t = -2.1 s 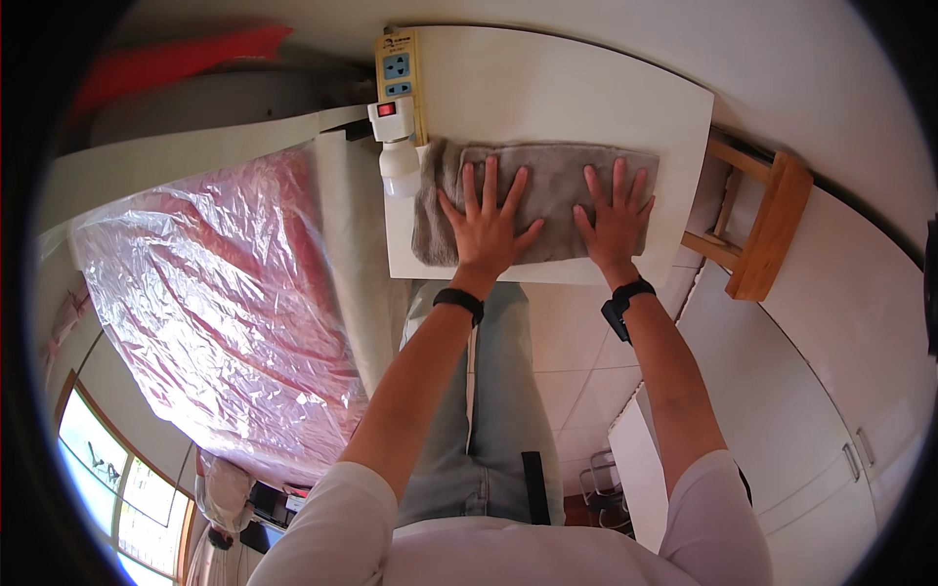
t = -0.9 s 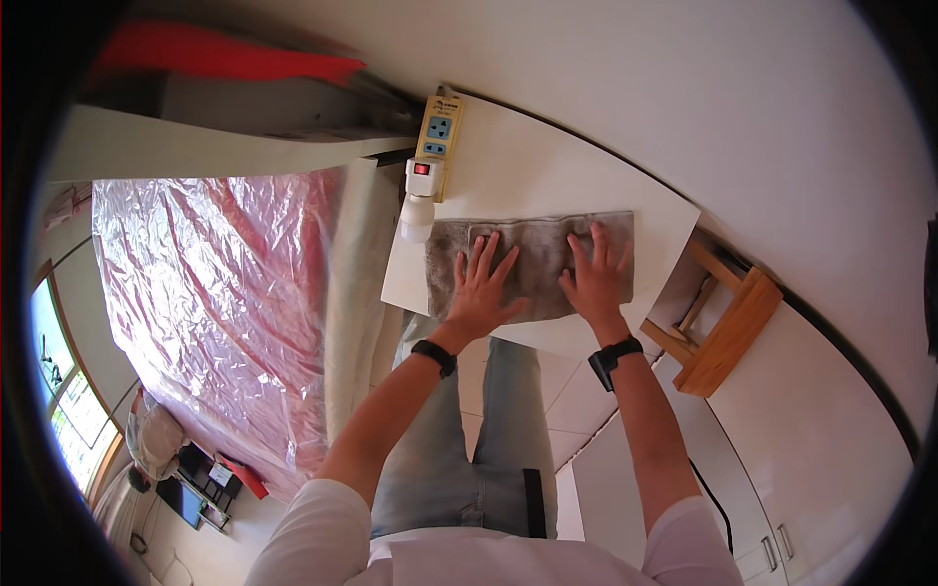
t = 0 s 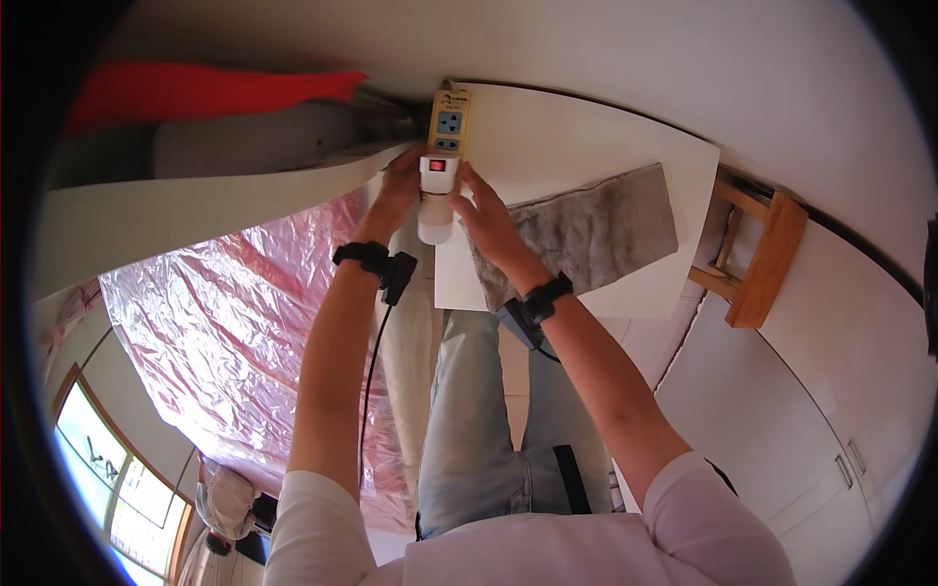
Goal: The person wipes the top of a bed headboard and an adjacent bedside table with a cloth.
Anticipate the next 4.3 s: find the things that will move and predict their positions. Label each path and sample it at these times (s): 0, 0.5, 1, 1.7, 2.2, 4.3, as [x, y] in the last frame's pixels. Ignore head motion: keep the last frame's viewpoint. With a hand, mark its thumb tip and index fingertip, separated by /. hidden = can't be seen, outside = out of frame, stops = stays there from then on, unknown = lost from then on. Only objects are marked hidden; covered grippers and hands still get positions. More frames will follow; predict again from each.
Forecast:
yellow power strip with plug-in bulb: [443, 157] [396, 200] [357, 244] [339, 206] [345, 201] [328, 208]
left hand: [433, 160]/[438, 151] [382, 212]/[394, 208] [347, 232]/[353, 230] [292, 239]/[285, 206] [303, 222]/[281, 221] [287, 223]/[294, 211]
right hand: [451, 193]/[465, 161] [444, 248]/[445, 217] [356, 279]/[360, 237] [335, 251]/[345, 196] [345, 246]/[350, 198] [333, 249]/[325, 210]

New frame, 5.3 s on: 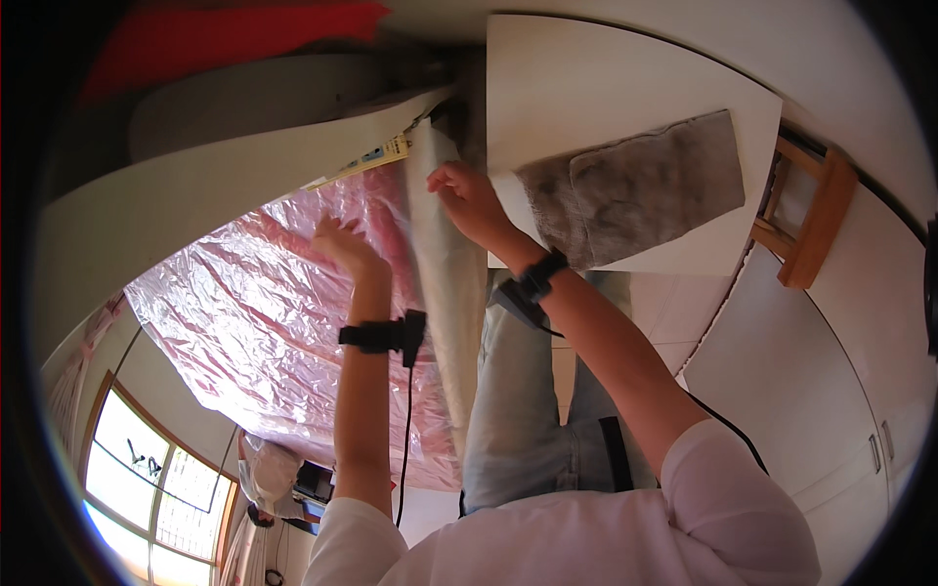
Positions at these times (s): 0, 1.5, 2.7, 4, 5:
gray-brown cloth: [638, 190] [606, 104] [607, 87] [577, 200] [580, 120]
left hand: [328, 210]/[326, 215] [585, 114]/[606, 72] [609, 120]/[603, 49] [545, 197]/[475, 176] [523, 104]/[479, 71]
right hand: [437, 190]/[434, 188] [651, 117]/[696, 98] [642, 71]/[693, 57] [571, 192]/[617, 149] [576, 124]/[618, 81]

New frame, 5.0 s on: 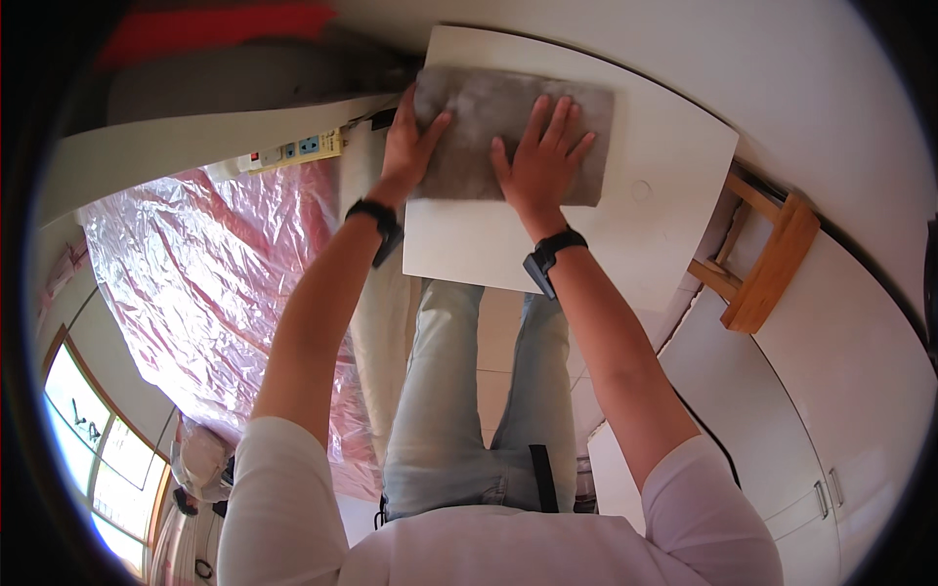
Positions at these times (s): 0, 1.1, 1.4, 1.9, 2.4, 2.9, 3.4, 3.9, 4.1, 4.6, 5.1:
gray-brown cloth: [501, 135] [635, 143] [636, 135] [635, 135] [629, 236] [639, 209] [642, 145] [558, 123] [488, 122] [542, 138] [651, 189]
left hand: [450, 117]/[415, 82] [602, 121]/[565, 79] [624, 121]/[571, 68] [620, 109]/[575, 57] [624, 233]/[638, 175] [632, 213]/[644, 156] [620, 136]/[604, 77] [524, 117]/[475, 67] [448, 125]/[388, 91] [502, 131]/[458, 86] [655, 183]/[646, 134]
right hand: [499, 140]/[547, 99] [652, 160]/[697, 129] [661, 152]/[706, 125] [686, 114]/[707, 131] [651, 241]/[652, 251] [673, 210]/[666, 214] [683, 125]/[712, 138] [589, 88]/[638, 85] [493, 75]/[541, 53] [571, 113]/[625, 98] [695, 181]/[670, 180]

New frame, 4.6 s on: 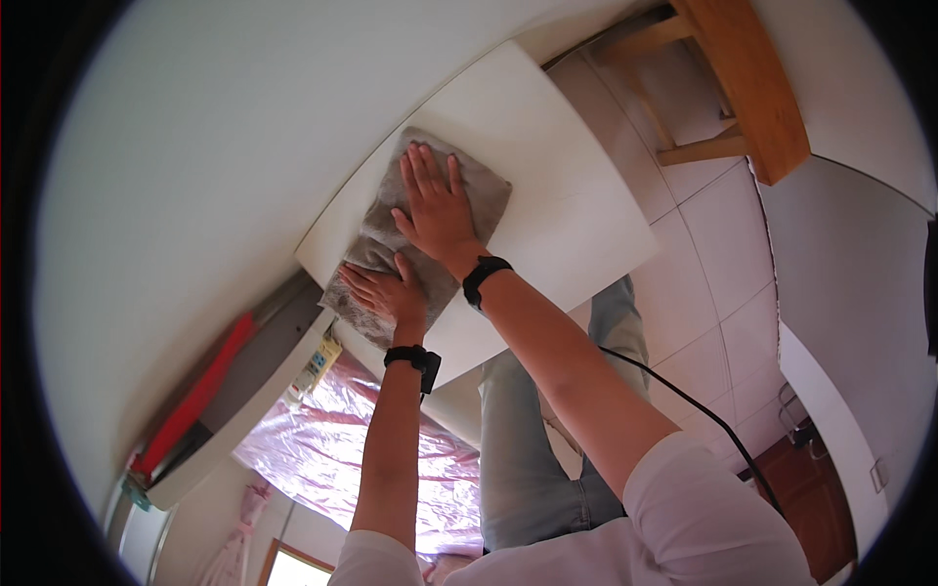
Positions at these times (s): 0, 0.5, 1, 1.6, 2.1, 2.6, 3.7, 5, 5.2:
gray-brown cloth: [410, 237] [527, 167] [567, 183] [513, 117] [535, 187] [544, 210] [439, 266] [388, 248] [354, 242]
left hand: [398, 252]/[343, 262] [528, 156]/[463, 146] [606, 184]/[543, 140] [561, 106]/[500, 58] [611, 196]/[600, 173] [553, 266]/[533, 224] [457, 307]/[422, 271] [413, 281]/[404, 261] [362, 284]/[356, 267]
right hand: [396, 210]/[407, 157] [553, 112]/[551, 129] [565, 173]/[559, 158] [516, 86]/[510, 84] [563, 180]/[555, 175] [570, 193]/[578, 149] [457, 249]/[452, 209] [402, 236]/[382, 204] [346, 257]/[330, 232]

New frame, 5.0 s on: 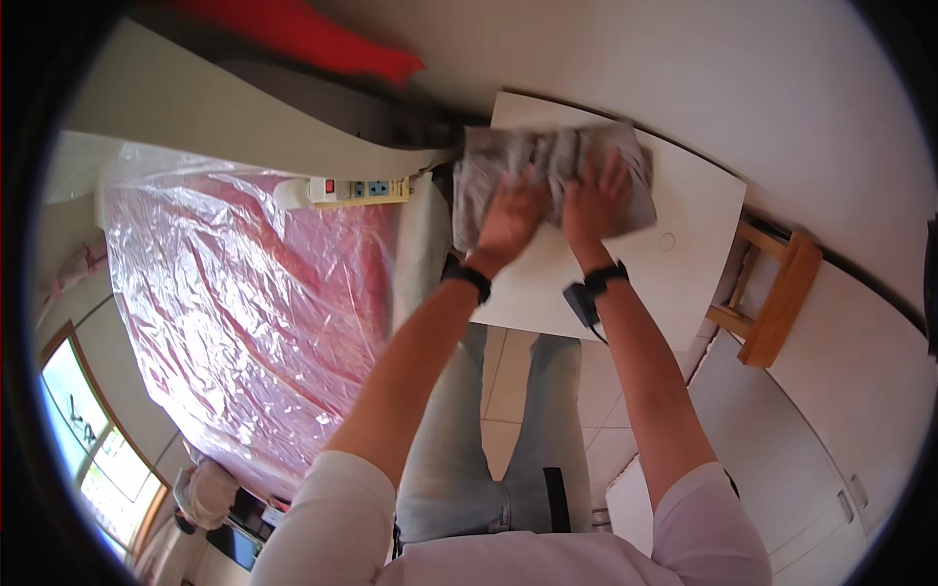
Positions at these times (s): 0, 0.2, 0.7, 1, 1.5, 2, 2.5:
gray-brown cloth: [553, 179] [538, 143] [504, 313] [479, 328] [479, 366] [496, 372] [540, 384]
yellow power strip with plug-in bulb: [344, 190] [344, 190] [344, 190] [344, 190] [366, 201] [460, 201] [515, 148]
left hand: [538, 220]/[553, 201] [487, 173]/[504, 158] [459, 353]/[474, 339] [460, 343]/[443, 289] [348, 226]/[336, 192] [456, 210]/[446, 219] [553, 154]/[521, 182]
right hand: [573, 185]/[594, 153] [521, 145]/[539, 116] [477, 360]/[499, 317] [482, 364]/[489, 304] [489, 390]/[482, 358] [501, 397]/[497, 367] [540, 410]/[541, 380]

